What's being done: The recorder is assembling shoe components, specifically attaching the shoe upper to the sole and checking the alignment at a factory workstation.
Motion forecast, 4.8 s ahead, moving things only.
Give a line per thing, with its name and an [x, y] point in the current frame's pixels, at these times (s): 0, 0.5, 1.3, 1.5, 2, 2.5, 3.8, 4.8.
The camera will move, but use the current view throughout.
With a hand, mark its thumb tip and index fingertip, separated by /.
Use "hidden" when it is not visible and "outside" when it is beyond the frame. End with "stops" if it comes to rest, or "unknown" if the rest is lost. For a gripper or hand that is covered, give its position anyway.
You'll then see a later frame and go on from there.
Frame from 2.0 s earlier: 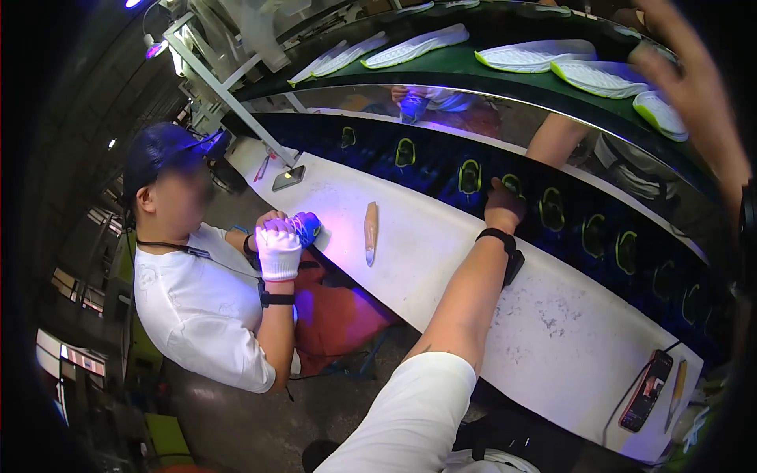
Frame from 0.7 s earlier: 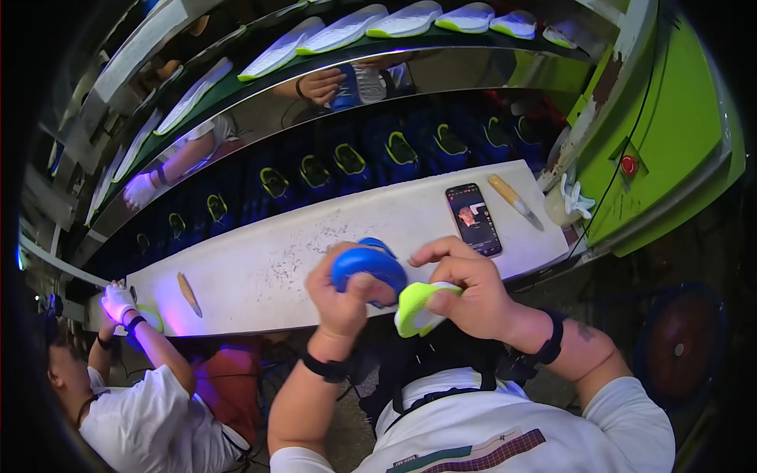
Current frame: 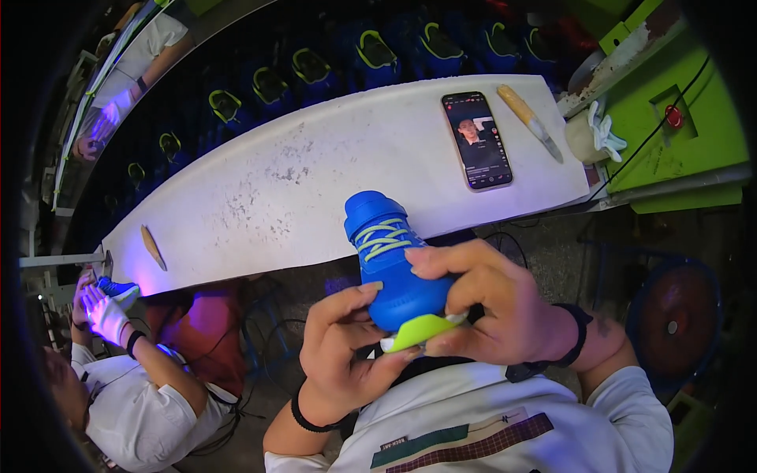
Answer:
blue shoe upper with green laces: [394, 260] [393, 268] [444, 226] [440, 227] [340, 260] [374, 257] [311, 250] [254, 259]
white and lime shoe sole: [420, 331] [422, 343] [463, 257] [455, 262] [359, 298] [385, 322] [317, 303] [273, 235]
left hand: [419, 344]/[376, 330] [420, 350]/[380, 344] [491, 287]/[432, 164] [481, 291]/[429, 175] [306, 346]/[278, 282] [387, 360]/[338, 295] [311, 307]/[286, 258] [306, 269]/[264, 217]
right hand: [428, 357]/[453, 308] [427, 365]/[457, 318] [502, 230]/[456, 227] [486, 231]/[446, 225] [455, 220]/[460, 174] [394, 329]/[420, 297] [332, 303]/[328, 274] [285, 268]/[261, 224]

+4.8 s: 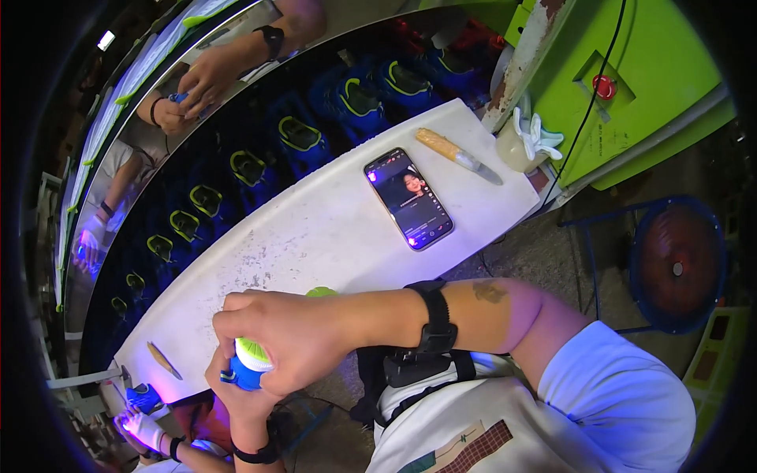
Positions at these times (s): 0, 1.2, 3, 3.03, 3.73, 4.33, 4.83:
blue shoe upper with green laces: [245, 374] [300, 365] hidden hidden hidden hidden hidden
white and lime shoe sole: [253, 351] [340, 394] hidden hidden hidden hidden hidden
blue shoe upper with green laces: hidden hidden [262, 321] [261, 324] [306, 335] [349, 334] [352, 350]
white and lime shoe sole: hidden hidden [40, 190] [39, 216] [346, 384] [389, 379] [394, 400]
left hand: [288, 370]/[243, 331] [324, 433]/[273, 365] [196, 310]/[202, 301] [199, 320]/[199, 309] [308, 361]/[293, 308] [393, 392]/[351, 390] [402, 404]/[361, 411]
right hand: [269, 378]/[239, 350] [361, 390]/[312, 342] [46, 201]/[48, 179] [45, 221]/[47, 196] [343, 383]/[352, 358] [392, 399]/[406, 360] [400, 417]/[410, 382]

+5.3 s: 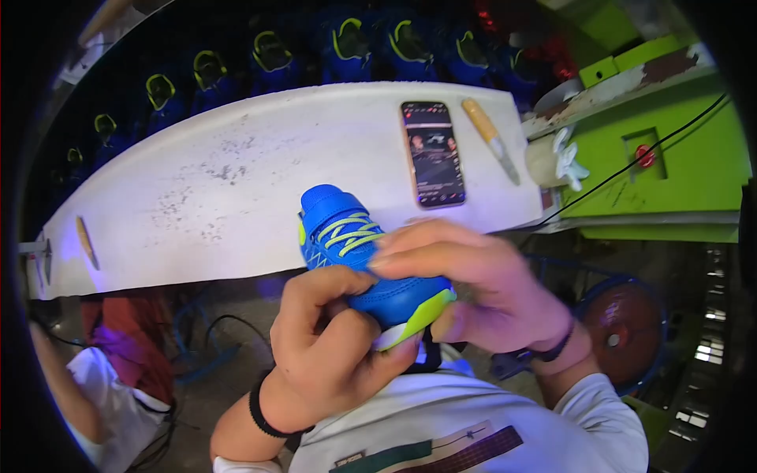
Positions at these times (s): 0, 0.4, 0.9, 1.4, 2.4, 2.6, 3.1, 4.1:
blue shoe upper with green laces: [361, 254] [392, 254] [378, 277] [309, 287] [289, 279] [275, 274] [247, 263] [173, 283]
white and lime shoe sole: [416, 320] [421, 297] [397, 329] [331, 373] [302, 356] [290, 345] [272, 303] [196, 231]
left hand: [411, 331]/[365, 334] [437, 310]/[382, 218] [385, 367]/[330, 242] [335, 418]/[273, 347] [316, 374]/[264, 330] [291, 364]/[243, 329] [232, 324]/[222, 268] [207, 312]/[171, 241]
right hand: [419, 338]/[388, 266] [469, 264]/[408, 259] [455, 257]/[353, 257] [336, 377]/[349, 347] [321, 339]/[332, 309] [311, 332]/[315, 293] [277, 305]/[280, 264] [205, 281]/[182, 220]

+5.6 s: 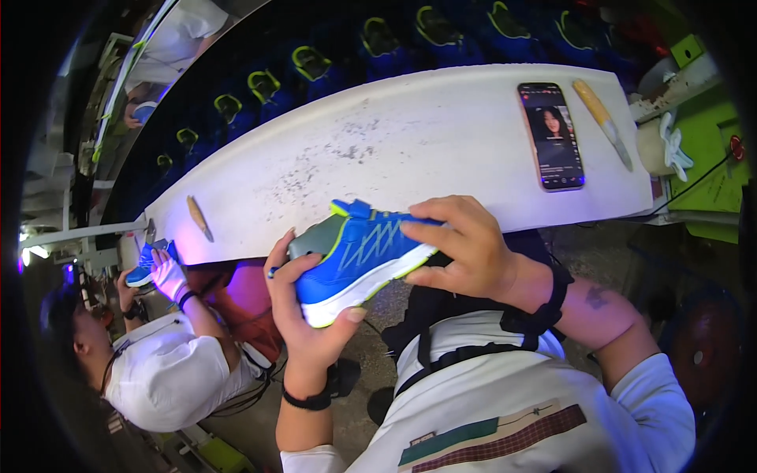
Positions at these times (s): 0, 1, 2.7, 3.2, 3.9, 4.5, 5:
white and lime shoe sole: [369, 287] [382, 276] hidden hidden hidden hidden hidden
blue shoe upper with green laces: hidden hidden [342, 188] [346, 156] [459, 225] [454, 266] [470, 245]
white and lime shoe sole: hidden hidden hidden [489, 249] [486, 290] [481, 348] [518, 316]
left hand: [367, 307]/[316, 261] [356, 270]/[312, 258] [294, 198]/[293, 178] [380, 177]/[359, 147] [465, 322]/[421, 298] [473, 356]/[432, 343] [506, 322]/[461, 328]
right hand: [414, 275]/[404, 225] [390, 275]/[377, 201] unknown

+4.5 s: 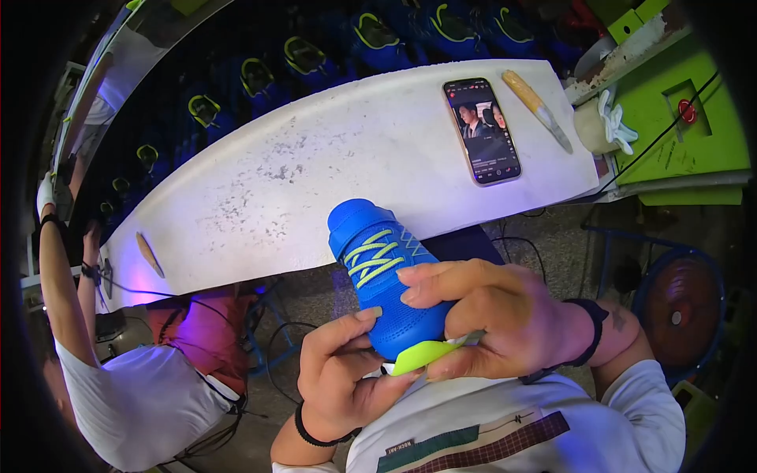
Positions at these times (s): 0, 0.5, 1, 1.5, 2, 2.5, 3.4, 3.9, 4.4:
blue shoe upper with green laces: [384, 274] [399, 250] [449, 222] [338, 259] [373, 266] [347, 263] [301, 262] [301, 196] [243, 269]
white and lime shoe sole: [428, 354] [461, 316] [476, 260] [345, 346] [389, 365] [359, 320] [310, 313] [375, 202] [262, 250]
left hand: [424, 363]/[377, 356] [451, 324]/[402, 337] [500, 288]/[435, 171] [321, 381]/[285, 322] [418, 391]/[346, 331] [369, 341]/[318, 304] [313, 341]/[272, 269] [347, 288]/[217, 193] [300, 278]/[239, 213]
right hand: [427, 379]/[452, 332] [457, 317]/[431, 257] [501, 240]/[463, 221] [367, 389]/[356, 326] [399, 364]/[409, 327] [377, 328]/[384, 285] [345, 305]/[340, 270] [361, 146]/[330, 122] [285, 286]/[256, 235]

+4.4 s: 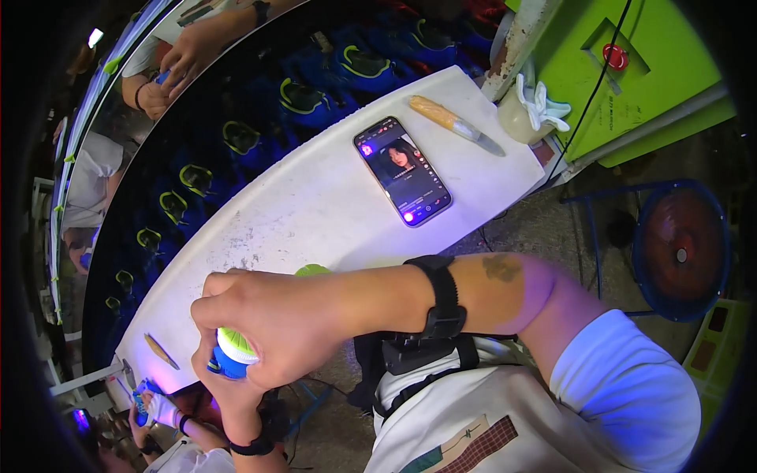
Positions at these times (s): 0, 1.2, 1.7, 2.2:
blue shoe upper with green laces: [229, 363] [286, 347] [278, 193] hidden
white and lime shoe sole: [239, 345] [310, 381] [347, 226] hidden
left hand: [278, 357]/[218, 314] [312, 432]/[240, 350] [224, 330]/[202, 293] [183, 207]/[169, 225]
right hand: [258, 373]/[226, 340] [350, 345]/[295, 290] [366, 207]/[332, 152] unknown

